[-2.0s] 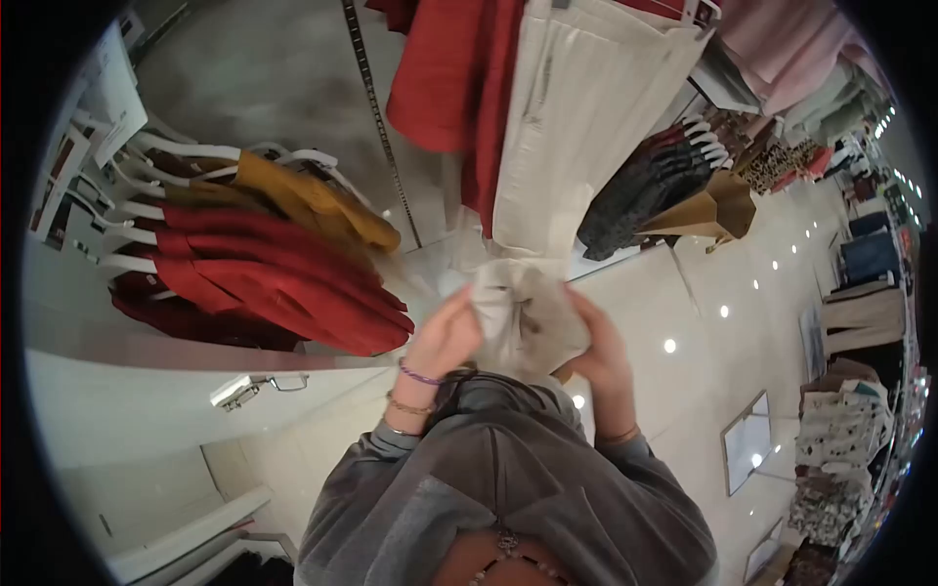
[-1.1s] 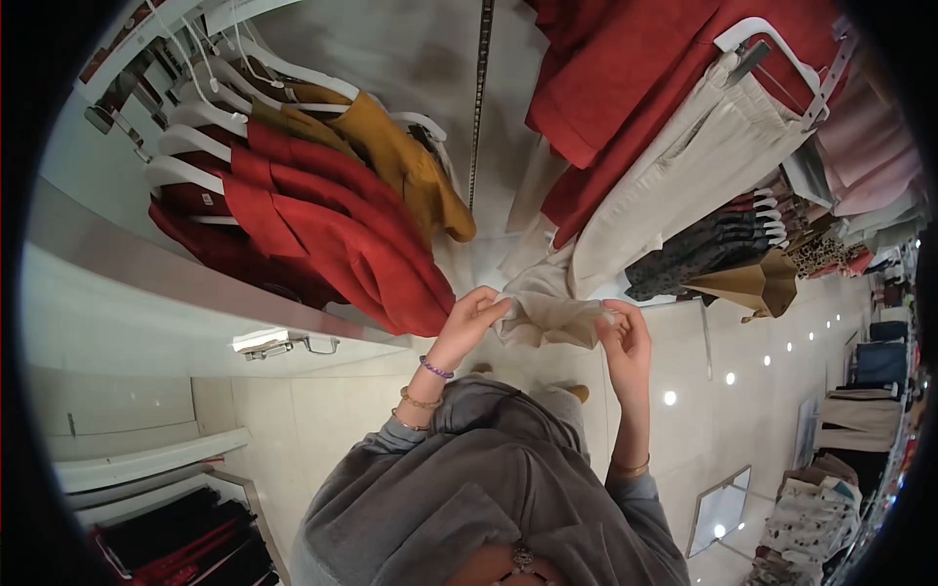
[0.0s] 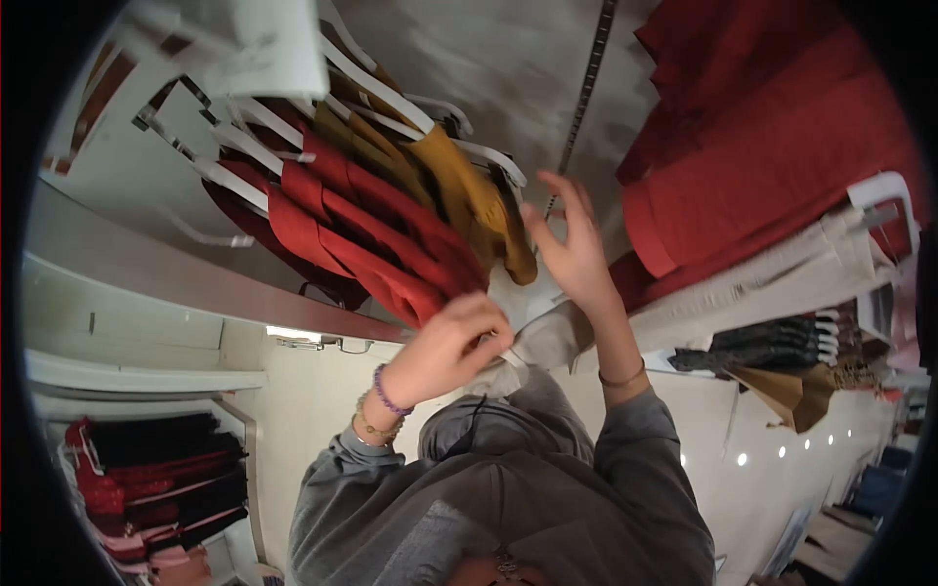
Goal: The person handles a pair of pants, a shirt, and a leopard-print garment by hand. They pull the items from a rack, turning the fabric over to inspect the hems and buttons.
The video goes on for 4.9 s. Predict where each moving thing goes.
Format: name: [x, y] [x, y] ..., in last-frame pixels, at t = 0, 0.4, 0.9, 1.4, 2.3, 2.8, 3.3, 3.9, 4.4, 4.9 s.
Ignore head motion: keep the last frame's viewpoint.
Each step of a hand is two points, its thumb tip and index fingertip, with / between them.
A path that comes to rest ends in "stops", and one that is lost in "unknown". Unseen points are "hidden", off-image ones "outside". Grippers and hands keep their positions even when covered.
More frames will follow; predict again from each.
cream pants: [718, 300] [763, 276] stops
mustard top with white hanger: [375, 116] [375, 116] [375, 116] [375, 116] [353, 64] [361, 71] [390, 87] [408, 65] stops
mustard top with white hanger: [469, 198] [452, 190] [389, 208] [390, 212] [412, 184] [371, 189] [364, 200] [440, 186] [433, 178] [474, 163]
left hand: [500, 335]/[499, 328] [417, 121]/[410, 82] [353, 173]/[337, 108] [384, 168]/[363, 124] [489, 175]/[481, 158] [469, 202]/[467, 189] [468, 223]/[465, 194] [409, 145]/[382, 98] [451, 168]/[436, 129] [565, 319]/[574, 305]
right hand: [526, 211]/[542, 182] [480, 136]/[475, 136] [431, 175]/[434, 160] [400, 190]/[400, 165] [387, 101]/[397, 93] [407, 71]/[412, 67] [436, 58]/[437, 50] [469, 142]/[467, 123] [501, 207]/[495, 185] [627, 338]/[656, 344]

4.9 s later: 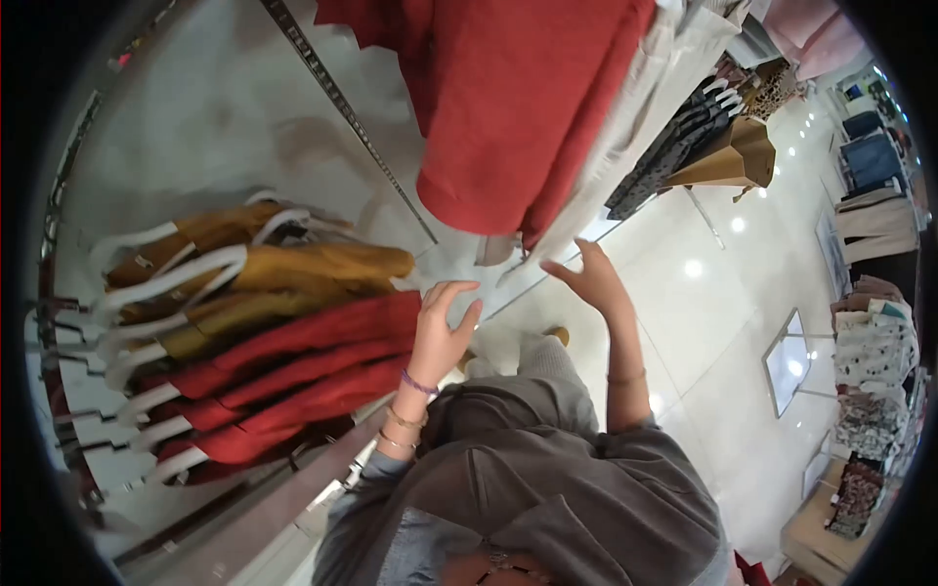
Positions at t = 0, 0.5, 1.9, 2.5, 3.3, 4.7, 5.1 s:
cream pants: [638, 117] [593, 137] [647, 225] [626, 244] [633, 241] [665, 244] [650, 239]
left hand: [480, 307]/[477, 289] [559, 300]/[546, 286] [640, 330]/[661, 309] [626, 359]/[643, 333] [626, 355]/[603, 344] [669, 345]/[675, 351] [623, 343]/[639, 335]
right hand: [547, 265]/[577, 243] [566, 327]/[560, 322] [714, 321]/[672, 336] [690, 331]/[671, 326] [707, 335]/[695, 334] [736, 329]/[725, 318] [735, 335]/[720, 326]

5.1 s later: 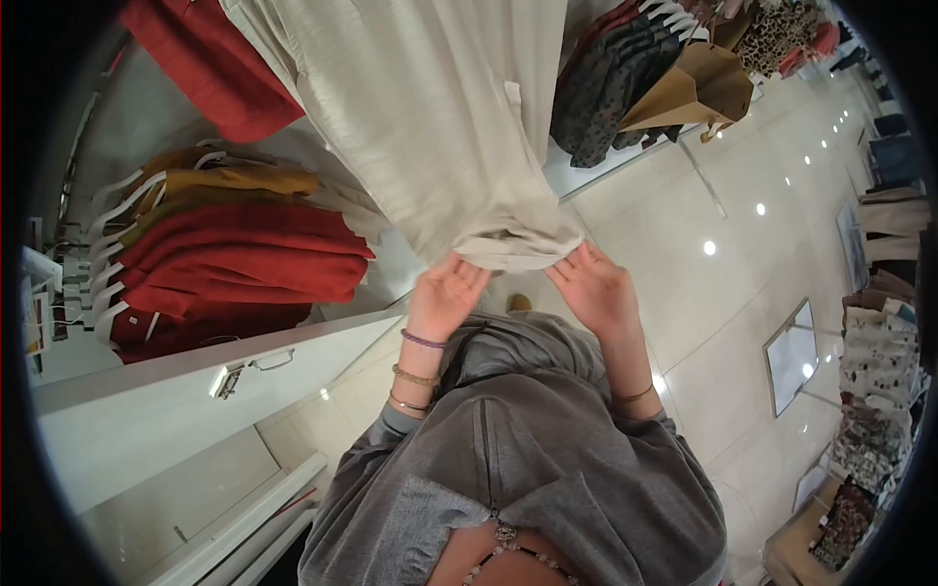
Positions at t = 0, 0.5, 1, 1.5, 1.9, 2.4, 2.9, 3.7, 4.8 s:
cream pants: [440, 125] [430, 146] [453, 138] [444, 126] [443, 132] [448, 102] [412, 114] [526, 71] [312, 47]
red long-sleeved shirt: [213, 73] [213, 73] [213, 73] [213, 73] [213, 73] [213, 73] [213, 73] [303, 64] [197, 164]
left hand: [445, 248]/[467, 241] [431, 272]/[466, 259] [500, 279]/[529, 273] [414, 251]/[445, 239] [458, 255]/[456, 239] [403, 250]/[396, 244] [392, 273]/[392, 251] [380, 140]/[378, 137] [336, 211]/[374, 203]
right hand: [581, 238]/[557, 226] [540, 272]/[523, 263] [574, 263]/[549, 257] [630, 248]/[601, 242] [599, 250]/[589, 235] [638, 252]/[646, 221] [554, 276]/[556, 229] [673, 282]/[705, 274] [332, 294]/[328, 310]

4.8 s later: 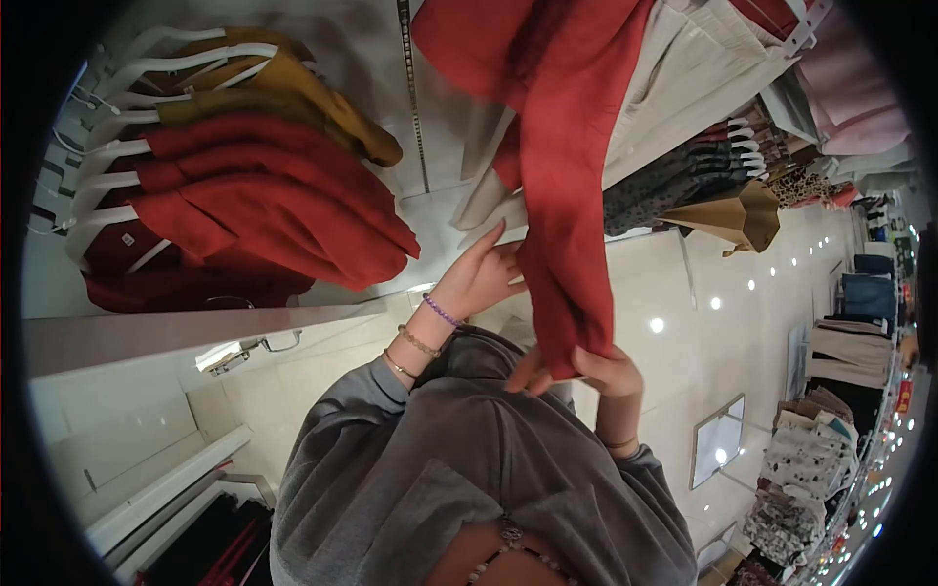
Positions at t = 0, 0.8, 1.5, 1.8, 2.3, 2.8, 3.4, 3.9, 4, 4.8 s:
red long-sleeved shirt: [557, 117] [573, 144] [559, 131] [542, 111] [559, 95] [590, 100] [585, 118] [592, 134] [568, 137] [575, 146]
left hand: [497, 224]/[539, 236] [476, 230]/[474, 217] [474, 235]/[513, 227] [470, 226]/[535, 238] [486, 254]/[503, 274] [527, 284]/[535, 242] [500, 265]/[508, 259] [497, 247]/[499, 248] [513, 262]/[514, 262] [507, 278]/[507, 285]
right hand: [582, 346]/[535, 351] [650, 275]/[616, 262] [541, 337]/[530, 311] [543, 284]/[560, 240] [585, 249]/[585, 231] [568, 255]/[555, 261] [594, 274]/[595, 281] [609, 263]/[605, 270] [589, 270]/[584, 278] [607, 285]/[603, 291]

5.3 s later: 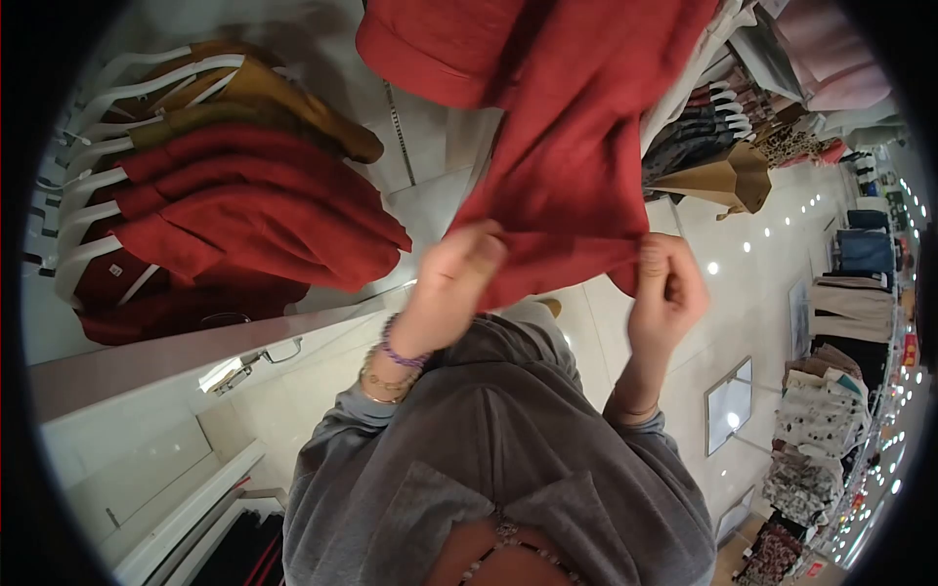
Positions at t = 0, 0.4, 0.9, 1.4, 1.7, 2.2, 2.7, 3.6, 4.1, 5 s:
cream pants: [692, 70] [692, 70] [692, 70] [692, 70] [692, 70] [692, 70] [692, 70] [599, 86] [625, 99] [689, 143]
red long-sleeved shirt: [564, 110] [578, 109] [598, 66] [619, 35] [629, 43] [620, 39] [651, 16] [820, 91] stops
left hand: [506, 253]/[506, 265] [533, 256]/[536, 264] [578, 221]/[572, 243] [585, 190]/[581, 220] [605, 227]/[593, 251] [571, 205]/[560, 231] [533, 185]/[531, 203] [535, 194]/[518, 180] [629, 254]/[615, 261] [660, 238]/[657, 234]
right hand: [630, 249]/[623, 257] [598, 268]/[596, 270] [653, 236]/[653, 238] [639, 232]/[642, 238] [641, 233]/[643, 236] [650, 229]/[648, 231] [577, 170]/[592, 155] [604, 218]/[600, 219] [628, 267]/[629, 248] [700, 261]/[689, 268]

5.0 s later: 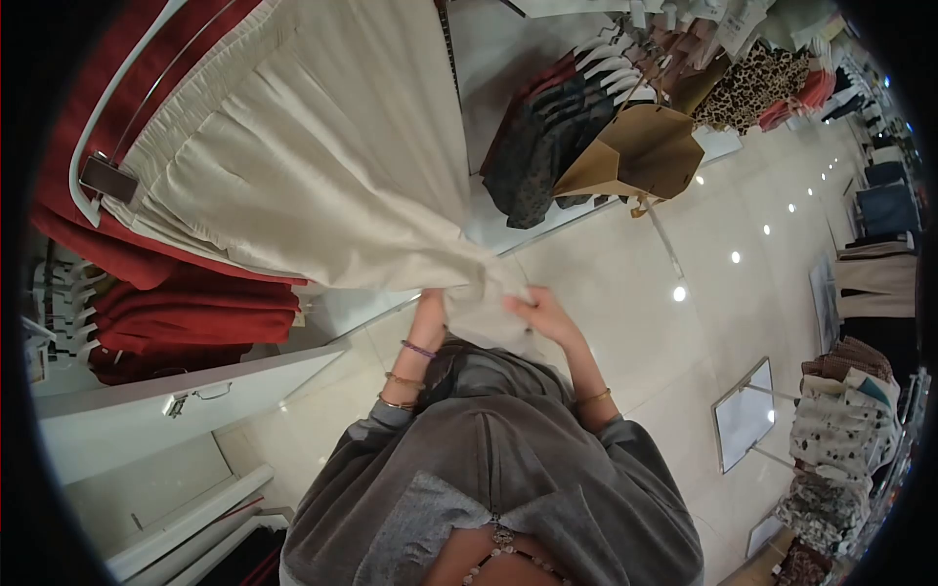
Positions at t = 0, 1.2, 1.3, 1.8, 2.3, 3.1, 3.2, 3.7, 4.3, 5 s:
cream pants: [352, 183] [299, 149] [287, 146] [270, 172] [322, 207] [398, 207] [383, 212] [364, 216] [373, 215] [340, 191]
left hand: [446, 278]/[457, 271] [348, 223]/[399, 208] [381, 251]/[413, 236] [341, 225]/[359, 229] [507, 340]/[513, 311] [554, 342]/[560, 323] [554, 336]/[558, 319] [531, 347]/[537, 351] [543, 337]/[546, 327] [515, 294]/[513, 297]
right hand: [508, 297]/[506, 305] [454, 314]/[449, 291] [442, 299]/[437, 273] [430, 292]/[433, 263] [527, 329]/[528, 294] [575, 369]/[579, 326] [583, 369]/[586, 328] [594, 332]/[595, 326] [576, 342]/[570, 336] [575, 303]/[557, 306]

